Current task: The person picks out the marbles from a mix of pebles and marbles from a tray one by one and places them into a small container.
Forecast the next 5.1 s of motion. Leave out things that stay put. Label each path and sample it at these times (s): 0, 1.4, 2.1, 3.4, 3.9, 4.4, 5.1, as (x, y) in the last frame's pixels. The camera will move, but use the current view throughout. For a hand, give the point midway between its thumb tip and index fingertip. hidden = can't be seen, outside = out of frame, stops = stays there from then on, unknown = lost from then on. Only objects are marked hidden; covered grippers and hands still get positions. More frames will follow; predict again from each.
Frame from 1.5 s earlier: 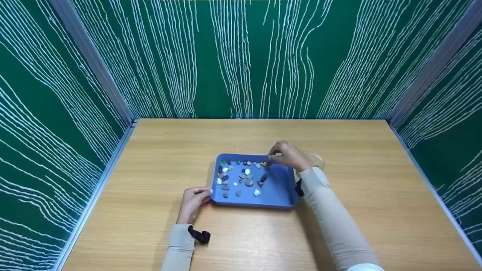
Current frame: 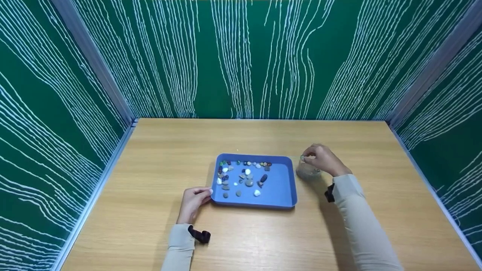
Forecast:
right hand: (313, 157) (317, 157) (308, 156) (283, 152) (270, 152) (258, 155) (250, 159)

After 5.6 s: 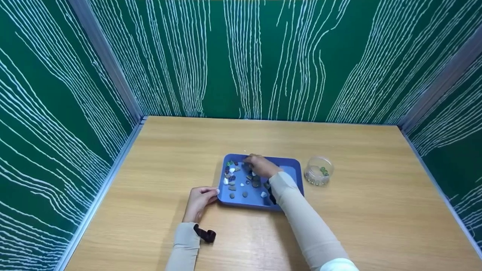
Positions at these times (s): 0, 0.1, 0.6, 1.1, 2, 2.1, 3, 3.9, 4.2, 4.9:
dark green glass marble: (246, 163) (246, 163) (245, 164) (247, 164) (252, 164) (254, 164) (280, 159) (306, 160) (312, 161) (317, 161)
right hand: (255, 163) (255, 164) (254, 165) (254, 169) (259, 166) (261, 165) (288, 159) (316, 159) (322, 160) (327, 160)

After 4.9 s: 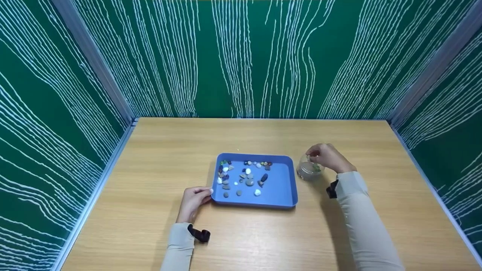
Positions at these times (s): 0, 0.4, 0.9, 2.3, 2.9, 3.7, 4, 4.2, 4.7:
right hand: (318, 156) (320, 155) (318, 155) (285, 153) (262, 158) (242, 166) (239, 169) (236, 171) (236, 174)

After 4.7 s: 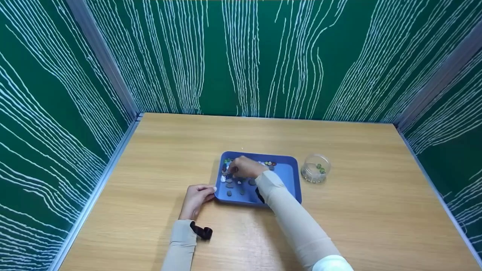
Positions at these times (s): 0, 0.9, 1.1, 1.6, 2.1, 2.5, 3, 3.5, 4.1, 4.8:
dark purple glass marble: (230, 175) (232, 175) (232, 175) (235, 172) (241, 169) (250, 165) (266, 163) (282, 161) (299, 161) (311, 162)
right hand: (240, 173) (241, 176) (242, 175) (244, 172) (250, 169) (259, 164) (275, 162) (291, 159) (310, 160) (322, 161)

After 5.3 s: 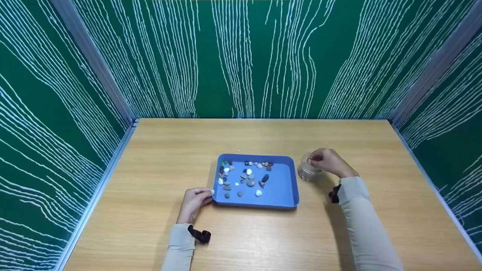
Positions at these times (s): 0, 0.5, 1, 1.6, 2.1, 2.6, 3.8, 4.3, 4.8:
right hand: (319, 160) (319, 160) (318, 159) (307, 156) (293, 157) (278, 157) (239, 171) (234, 175) (234, 177)

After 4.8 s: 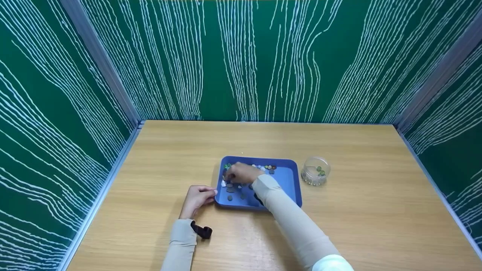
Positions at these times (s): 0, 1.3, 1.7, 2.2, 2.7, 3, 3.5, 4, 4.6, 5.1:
blue glass marble: (227, 181) (239, 173) (248, 170) (267, 167) (286, 164) (297, 163) (311, 164) (314, 164) hidden hidden
right hand: (237, 180) (248, 174) (257, 170) (276, 165) (295, 162) (306, 162) (321, 163) stops

